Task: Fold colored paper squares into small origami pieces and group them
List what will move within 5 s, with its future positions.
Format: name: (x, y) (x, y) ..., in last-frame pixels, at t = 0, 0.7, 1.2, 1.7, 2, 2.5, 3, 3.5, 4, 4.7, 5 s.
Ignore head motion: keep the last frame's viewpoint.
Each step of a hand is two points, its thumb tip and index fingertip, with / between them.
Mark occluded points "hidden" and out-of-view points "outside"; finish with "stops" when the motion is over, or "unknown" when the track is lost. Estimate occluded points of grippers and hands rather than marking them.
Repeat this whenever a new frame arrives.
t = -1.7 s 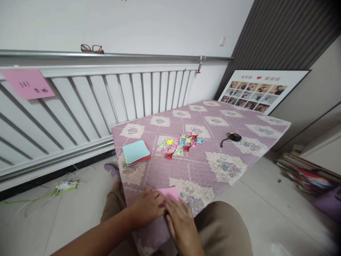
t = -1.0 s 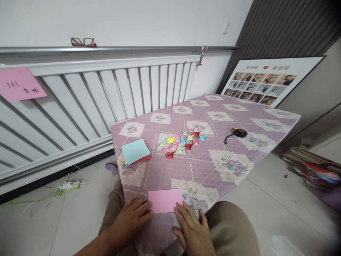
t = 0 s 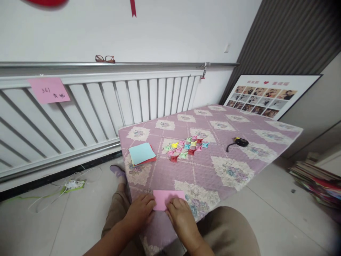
pink paper sheet: (168, 199) (166, 207) (171, 211) (170, 203) stops
left hand: (152, 210)/(156, 206) (152, 228)/(158, 223) (162, 214)/(165, 215) (161, 212)/(161, 217) (161, 208)/(160, 214) (162, 207)/(160, 214) (162, 206)/(160, 213) (162, 204)/(161, 212) (162, 205)/(161, 211) (168, 210)/(174, 206) (167, 209)/(175, 204)
right hand: (168, 209)/(166, 206) (176, 213)/(170, 212) (184, 218)/(176, 216) (179, 212)/(177, 211) (179, 207)/(177, 209) (177, 204)/(179, 210) (176, 202)/(179, 209) (177, 201)/(179, 209) (177, 201)/(179, 210) (176, 201)/(178, 210) (177, 204)/(177, 208)

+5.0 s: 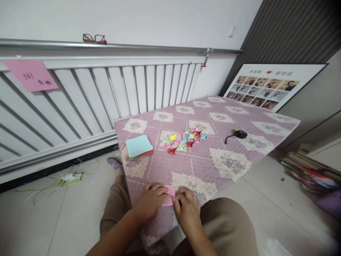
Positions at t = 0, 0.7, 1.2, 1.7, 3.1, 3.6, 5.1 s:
left hand: (165, 200)/(173, 196) (165, 202)/(172, 198) (160, 200)/(171, 199) (161, 198)/(172, 193) (165, 203)/(171, 200) (165, 202)/(170, 198) (158, 205)/(163, 183)
right hand: (175, 196)/(175, 200) (176, 212)/(172, 202) (180, 205)/(177, 199) (177, 204)/(175, 200) (177, 210)/(170, 202) (168, 218)/(166, 204) (174, 222)/(170, 202)

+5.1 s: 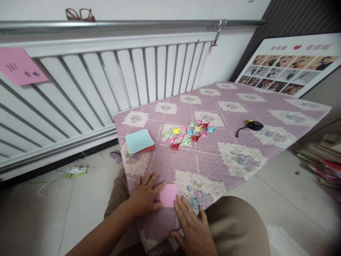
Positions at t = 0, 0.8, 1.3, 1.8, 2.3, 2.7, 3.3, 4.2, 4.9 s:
pink paper sheet: (168, 195) (169, 195) (175, 193) (171, 207) (172, 206) (172, 207) (172, 203) stops
left hand: (159, 205)/(165, 182) (160, 205)/(161, 178) (156, 203)/(157, 181) (160, 214)/(165, 215) (155, 218)/(164, 215) (154, 220)/(164, 216) (155, 209)/(154, 211) (155, 202)/(151, 207) (155, 202)/(152, 205)
right hand: (177, 223)/(172, 203) (177, 194)/(180, 180) (178, 205)/(178, 207) (179, 217)/(173, 206) (181, 227)/(172, 217) (178, 227)/(173, 219) (176, 216)/(175, 220) (173, 209)/(176, 215) (173, 208)/(176, 214)

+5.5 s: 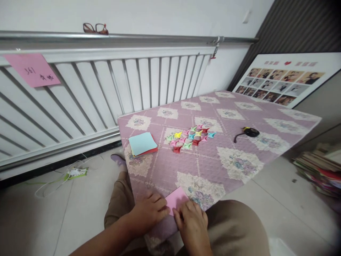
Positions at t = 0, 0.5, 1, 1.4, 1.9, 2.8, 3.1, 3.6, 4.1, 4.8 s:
left hand: (166, 215)/(168, 210) (163, 218)/(167, 212) (150, 216)/(158, 209) (152, 215)/(158, 210) (154, 210)/(161, 203) (167, 224)/(171, 208) (171, 221)/(172, 208) (172, 220)/(172, 207) (164, 199)/(163, 202) (164, 195)/(160, 199)
right hand: (178, 208)/(179, 213) (169, 225)/(167, 213) (181, 227)/(174, 216) (179, 224)/(176, 215) (172, 210)/(170, 208) (180, 200)/(182, 196) (182, 200)/(180, 201) (181, 212)/(177, 205) (183, 208)/(181, 210) (180, 201)/(182, 207)

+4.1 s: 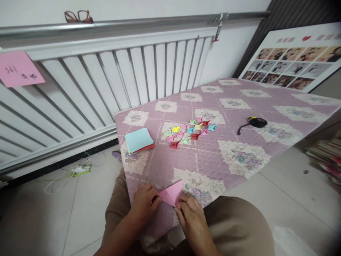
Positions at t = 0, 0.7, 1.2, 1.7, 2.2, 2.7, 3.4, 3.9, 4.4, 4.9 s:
pink paper sheet: (173, 194) (173, 193) (172, 193) (172, 192) (173, 191) (174, 191) (172, 194) (170, 192) (173, 191) (172, 204)
left hand: (159, 197)/(158, 200) (159, 192)/(156, 196) (159, 192)/(156, 196) (159, 192)/(155, 195) (164, 204)/(170, 202) (162, 207)/(167, 202) (153, 204)/(158, 199) (152, 201)/(158, 199) (160, 196)/(162, 198) (165, 206)/(171, 205)
right hand: (178, 206)/(176, 207) (176, 198)/(177, 204) (175, 197)/(178, 203) (175, 197)/(178, 203) (176, 197)/(178, 201) (170, 213)/(167, 202) (183, 217)/(177, 208) (170, 205)/(168, 199) (173, 203)/(172, 202) (184, 209)/(178, 208)

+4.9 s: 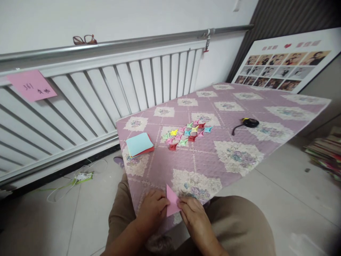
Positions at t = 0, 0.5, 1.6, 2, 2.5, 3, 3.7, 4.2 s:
left hand: (165, 204)/(170, 203) (167, 204)/(167, 208) (167, 202)/(165, 208) (167, 201)/(164, 208) (166, 201)/(173, 194) (168, 207)/(173, 194) (171, 226)/(175, 199) (170, 227)/(172, 194)
right hand: (182, 205)/(177, 205) (183, 204)/(181, 207) (177, 196)/(183, 204) (178, 197)/(183, 204) (178, 197)/(183, 204) (183, 199)/(186, 206) (172, 221)/(169, 200) (173, 220)/(169, 204)

